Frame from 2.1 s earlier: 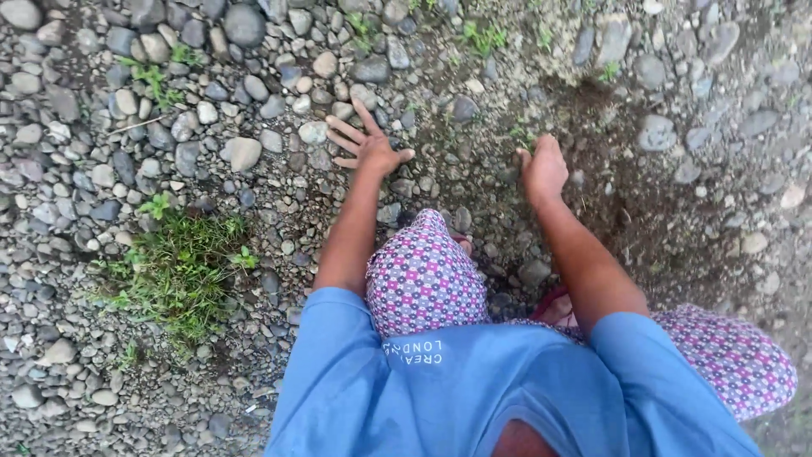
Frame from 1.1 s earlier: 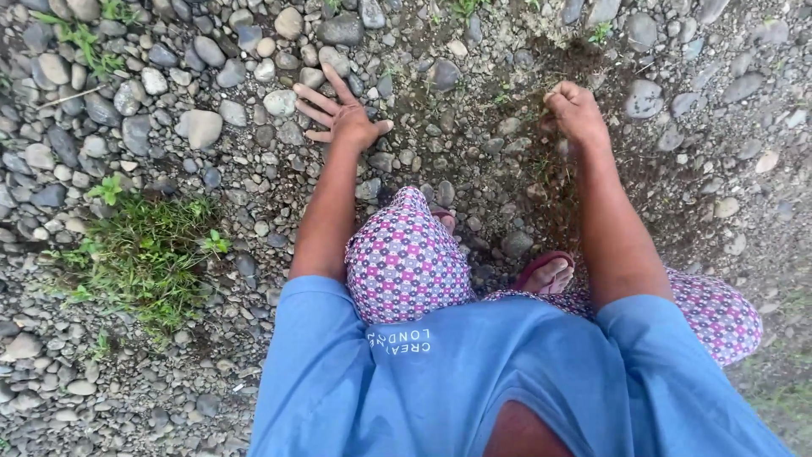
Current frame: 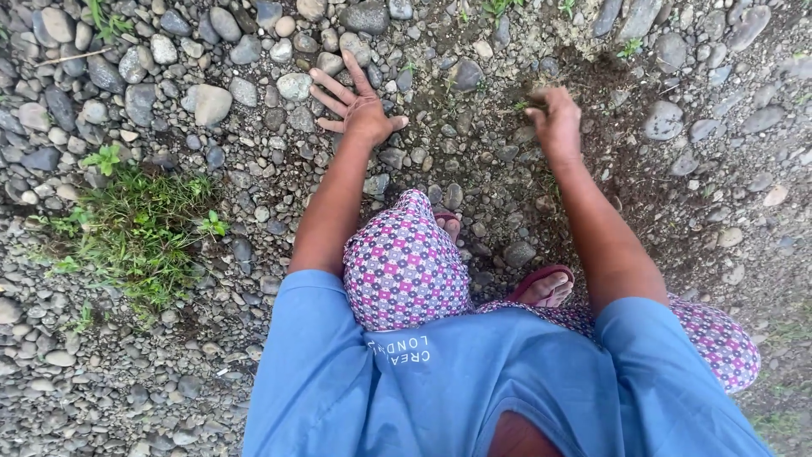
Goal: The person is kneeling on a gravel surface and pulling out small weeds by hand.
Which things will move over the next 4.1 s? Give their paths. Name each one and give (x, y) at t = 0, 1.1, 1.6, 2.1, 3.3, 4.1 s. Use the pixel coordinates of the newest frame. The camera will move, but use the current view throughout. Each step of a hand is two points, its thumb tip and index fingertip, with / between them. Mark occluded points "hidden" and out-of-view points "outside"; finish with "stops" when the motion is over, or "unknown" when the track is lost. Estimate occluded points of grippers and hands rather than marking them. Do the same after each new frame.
bunch of small green weeds: (530, 104) hidden hidden hidden hidden (629, 141)
right hand: (533, 106)/(531, 104) (608, 84)/(607, 86) (590, 83)/(581, 93) (597, 88)/(592, 88) (637, 120)/(632, 118) (615, 145)/(618, 140)

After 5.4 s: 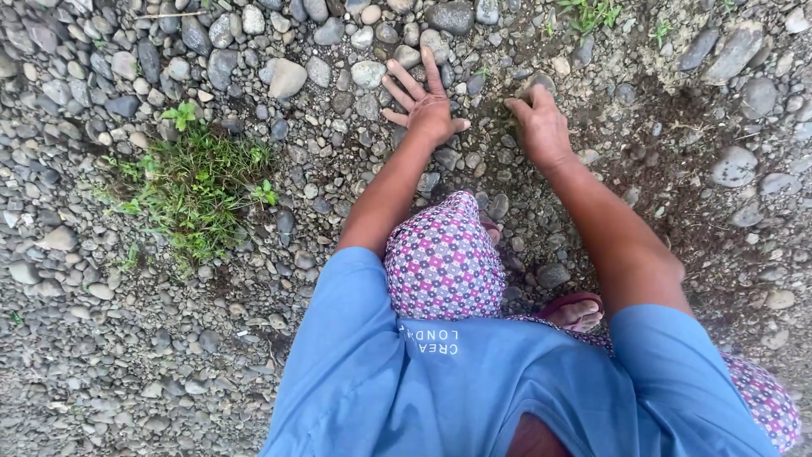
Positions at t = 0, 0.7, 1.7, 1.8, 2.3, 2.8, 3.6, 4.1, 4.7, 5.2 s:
bunch of small green weeds: (521, 102) (582, 101) (559, 103) (560, 102) (564, 104) (554, 113) (487, 72) (540, 39) (575, 17) (589, 5)
right hand: (517, 100)/(515, 110) (573, 106)/(575, 103) (554, 111)/(557, 102) (560, 109)/(556, 105) (580, 109)/(567, 113) (551, 110)/(542, 110) (499, 63)/(495, 72) (542, 43)/(534, 42) (583, 21)/(566, 24) (581, 19)/(590, 2)

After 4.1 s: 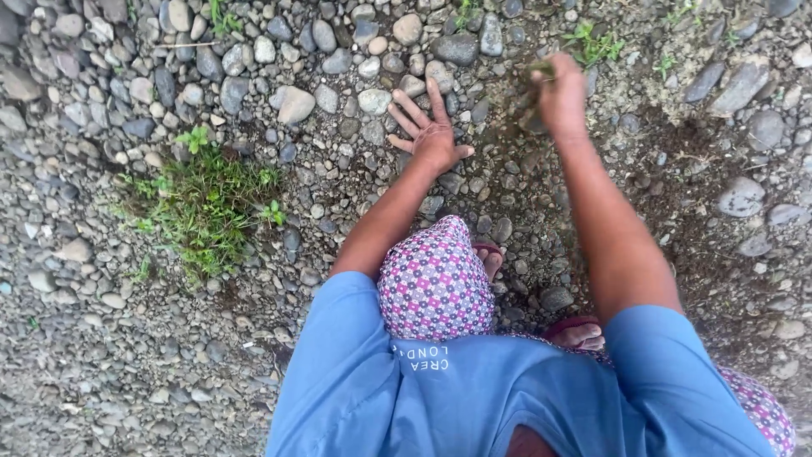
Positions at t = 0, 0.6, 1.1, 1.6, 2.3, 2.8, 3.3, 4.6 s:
bunch of small green weeds: (542, 71) (576, 50) (590, 39) (681, 51) (593, 70) (628, 61) hidden (690, 76)
right hand: (543, 74)/(535, 74) (584, 54)/(567, 56) (583, 52)/(591, 36) (657, 51)/(670, 51) (587, 70)/(592, 71) (614, 58)/(610, 61) (573, 43)/(586, 22) (673, 80)/(678, 72)

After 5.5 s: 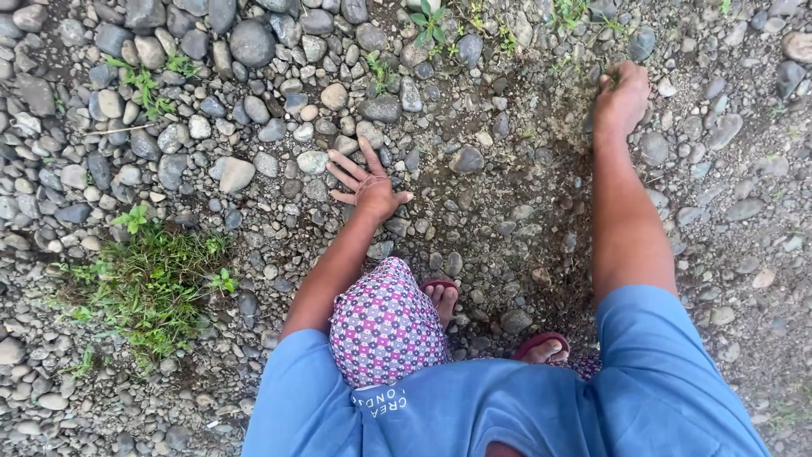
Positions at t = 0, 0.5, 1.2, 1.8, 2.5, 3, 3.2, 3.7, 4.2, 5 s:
bunch of small green weeds: (606, 79) (582, 70) (775, 117) outside (689, 145) (662, 131) (700, 144) (797, 177) outside outside
left hand: (409, 198)/(358, 139) (411, 198)/(359, 140) (409, 190)/(357, 136) (396, 185)/(358, 136) (372, 150)/(339, 115) (425, 140)/(397, 118) (420, 138)/(392, 114) (457, 129)/(428, 107) (467, 140)/(435, 112) (469, 140)/(443, 110)
right hand: (617, 75)/(606, 73) (580, 67)/(577, 68) (748, 110)/(779, 97) outside (677, 142)/(686, 132) (652, 131)/(665, 129) (644, 130)/(656, 130) (780, 168)/(789, 166) outside outside

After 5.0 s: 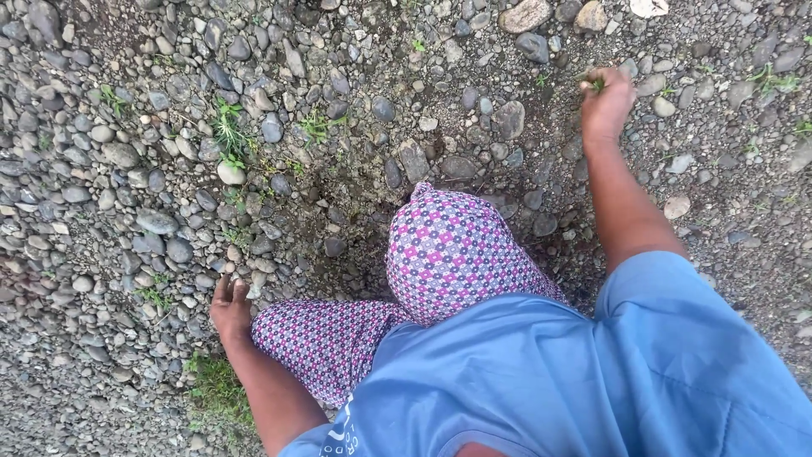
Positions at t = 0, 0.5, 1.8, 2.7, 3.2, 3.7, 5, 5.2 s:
bunch of small green weeds: (596, 85) (585, 82) (587, 83) (699, 90) (672, 92) (644, 136) (610, 156) (603, 153)
left hand: (243, 288)/(225, 275) (245, 286)/(228, 274) (248, 278)/(229, 267) (252, 271)/(232, 260) (253, 269)/(235, 259) (254, 270)/(235, 258) (248, 263)/(233, 260) (250, 264)/(234, 260)
right hand: (590, 82)/(585, 90) (581, 89)/(582, 88) (581, 82)/(574, 85) (684, 90)/(682, 86) (674, 108)/(670, 94) (636, 140)/(635, 136) (592, 155)/(604, 140) (592, 147)/(600, 145)

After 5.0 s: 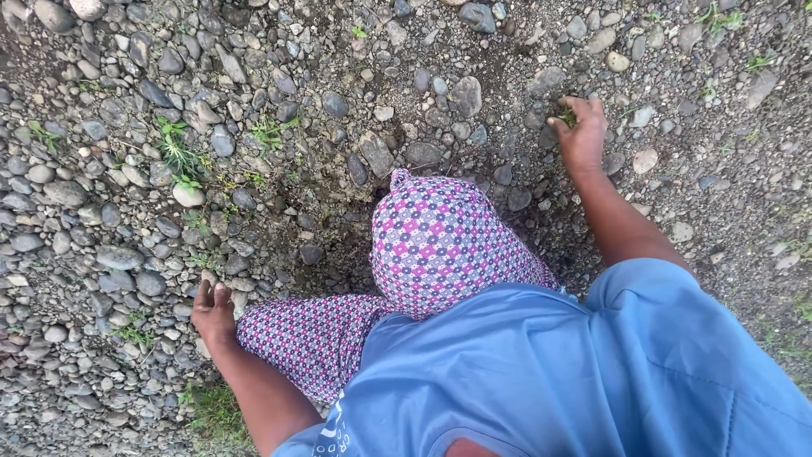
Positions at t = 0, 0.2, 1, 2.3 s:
bunch of small green weeds: (567, 118) (560, 115) (565, 112) (691, 134)
right hand: (550, 119)/(559, 102) (549, 111)/(556, 107) (553, 108)/(559, 102) (678, 127)/(684, 121)

